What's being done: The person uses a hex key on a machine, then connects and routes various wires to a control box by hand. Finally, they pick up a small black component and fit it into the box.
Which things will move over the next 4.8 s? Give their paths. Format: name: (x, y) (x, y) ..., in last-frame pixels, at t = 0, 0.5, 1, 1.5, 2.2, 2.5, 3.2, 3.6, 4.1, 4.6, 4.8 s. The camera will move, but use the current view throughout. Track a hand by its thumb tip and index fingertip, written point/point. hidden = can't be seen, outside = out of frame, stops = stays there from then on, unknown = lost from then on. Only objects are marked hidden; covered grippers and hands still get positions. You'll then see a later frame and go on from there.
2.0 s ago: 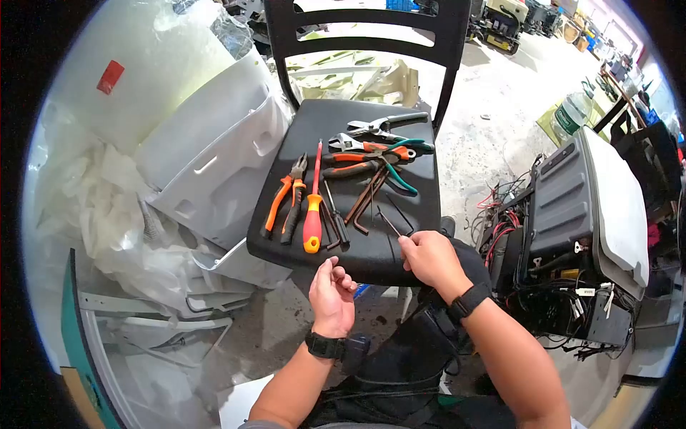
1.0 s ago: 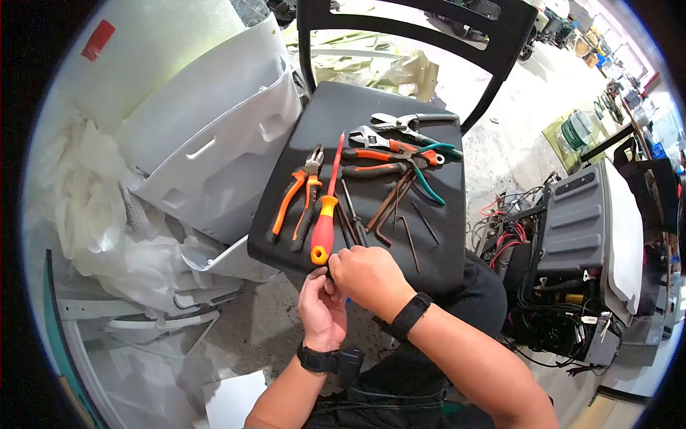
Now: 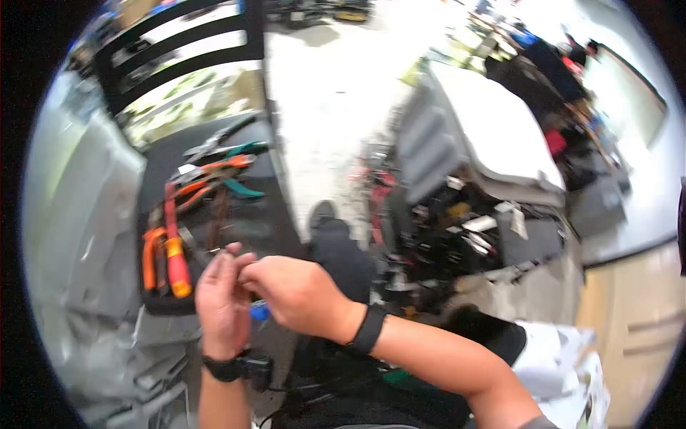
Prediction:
black hex key: (397, 296) (536, 260) (525, 250) (534, 247) (525, 237) (502, 224) (507, 240) stops
left hand: (224, 255)/(236, 243) (513, 263)/(511, 258) (505, 247)/(504, 237) (505, 244)/(503, 235) (525, 259)/(526, 243) (505, 234)/(502, 230) (503, 244)/(509, 237) (504, 243)/(509, 234) (510, 246)/(512, 235) stops
right hand: (257, 288)/(253, 277) (566, 244)/(555, 230) (553, 253)/(548, 248) (562, 258)/(555, 250) (520, 263)/(515, 254) (536, 257)/(533, 245) (533, 267)/(531, 255) (532, 267)/(530, 254) (536, 234)/(527, 242) (523, 237)/(528, 250) (526, 242)/(528, 252)

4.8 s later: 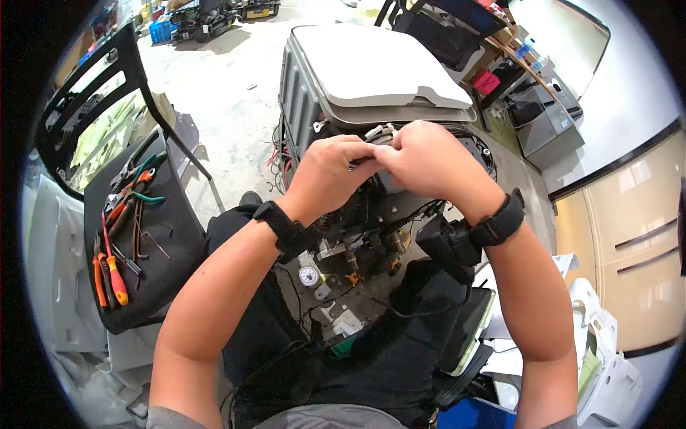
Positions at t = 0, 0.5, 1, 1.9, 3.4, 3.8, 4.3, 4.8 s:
black hex key: (362, 160) (372, 160) (373, 158) (367, 162) (354, 177) stops
left hand: (377, 164)/(377, 154) (385, 165)/(388, 156) (385, 163)/(388, 154) (379, 164)/(383, 153) (342, 179)/(344, 172) (342, 177)/(347, 171) (343, 169)/(348, 168) (344, 169)/(348, 167)
right hand: (381, 151)/(399, 166) (388, 155)/(404, 166) (388, 148)/(400, 160) (384, 157)/(396, 156) (383, 243)/(386, 249) (384, 245)/(386, 254) (379, 246)/(383, 256) (383, 224)/(382, 226)

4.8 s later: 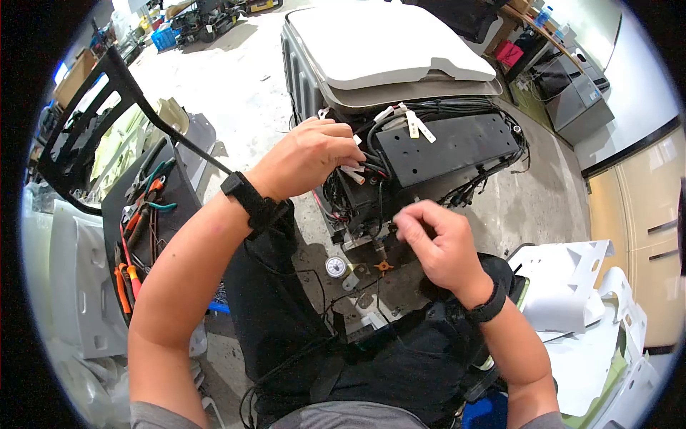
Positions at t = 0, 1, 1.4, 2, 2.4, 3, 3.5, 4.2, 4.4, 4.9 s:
left hand: (352, 160)/(356, 158) (350, 162)/(351, 156) (347, 173)/(345, 167) (351, 158)/(353, 152) (353, 158)/(356, 154) (352, 151)/(355, 147) (347, 151)/(353, 150) (353, 156)/(340, 146) (357, 181)/(351, 148) (356, 218)/(360, 148)
right hand: (398, 222)/(398, 224) (389, 184)/(374, 165) (393, 196)/(375, 174) (391, 191)/(370, 168) (388, 192)/(372, 169) (390, 192)/(373, 169) (390, 195)/(370, 171) (387, 203)/(375, 174) (378, 205)/(378, 171) (377, 211)/(377, 173)

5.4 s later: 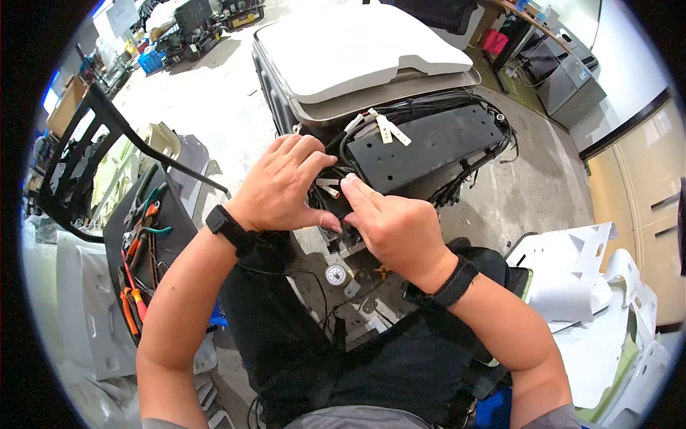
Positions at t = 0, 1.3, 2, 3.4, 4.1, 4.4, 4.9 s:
black hex key: (340, 173) (326, 187) (350, 214) (377, 229) (383, 231) (390, 230) (309, 177)
left hand: (335, 228)/(332, 158) (323, 210)/(306, 180) (358, 238)/(336, 231) (365, 246)/(354, 240) (369, 244)/(372, 237) (377, 247)/(378, 237) (311, 197)/(313, 191)
right hand: (355, 218)/(350, 182) (356, 211)/(351, 186) (370, 217)/(358, 187) (401, 229)/(405, 225) (396, 235)/(398, 233) (402, 235)/(405, 234) (361, 279)/(363, 271)

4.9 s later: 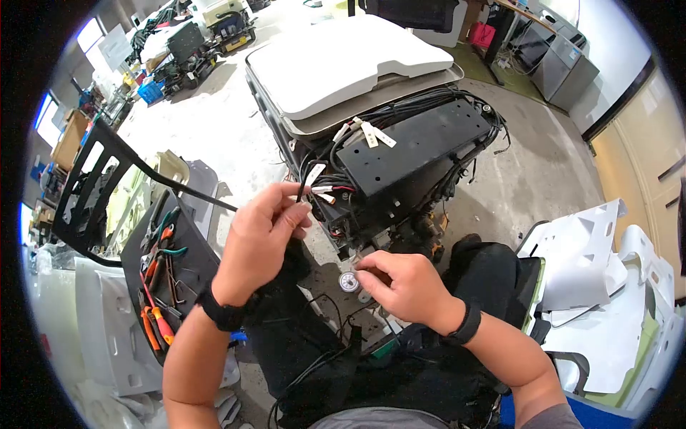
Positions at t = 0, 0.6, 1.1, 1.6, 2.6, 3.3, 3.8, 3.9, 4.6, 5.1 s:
black hex key: (301, 188) (322, 190) (320, 186) (323, 184) (331, 177) (328, 194) (338, 219) (338, 218) (332, 192) (349, 163)
left hand: (304, 205)/(306, 200) (311, 195)/(305, 191) (303, 189)/(307, 186) (296, 189)/(308, 184) (306, 186)/(319, 173) (307, 207)/(313, 199) (342, 240)/(338, 214) (343, 240)/(338, 207) (330, 223)/(327, 202) (349, 175)/(345, 172)
right hand: (359, 278)/(362, 270) (369, 278)/(371, 274) (366, 279)/(368, 275) (368, 280)/(370, 275) (355, 203)/(341, 186) (360, 206)/(342, 188) (363, 210)/(344, 188) (363, 210)/(346, 188) (363, 178)/(363, 179) (341, 143)/(349, 159)

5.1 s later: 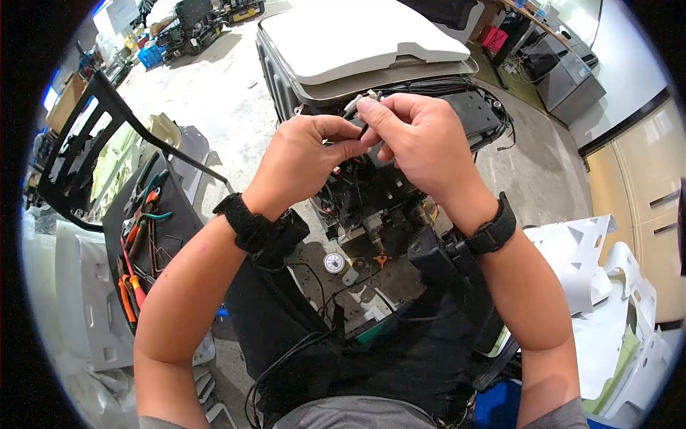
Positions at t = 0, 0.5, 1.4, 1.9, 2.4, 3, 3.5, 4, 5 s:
black hex key: (362, 132) (358, 139) (356, 142) (349, 139) (363, 136) (358, 142) (360, 126) (362, 140) (359, 133)
left hand: (359, 145)/(355, 143) (349, 151)/(347, 148) (358, 158)/(351, 145) (360, 162)/(358, 145) (360, 160)/(349, 147) (358, 158)/(354, 147) (361, 148)/(354, 140) stops
right hand: (361, 108)/(364, 127) (356, 114)/(365, 135) (350, 119)/(368, 128) (357, 145)/(358, 130) (360, 145)/(358, 125) (357, 138)/(376, 149) (362, 111)/(401, 113) (368, 133)/(376, 128) (350, 114)/(366, 121)

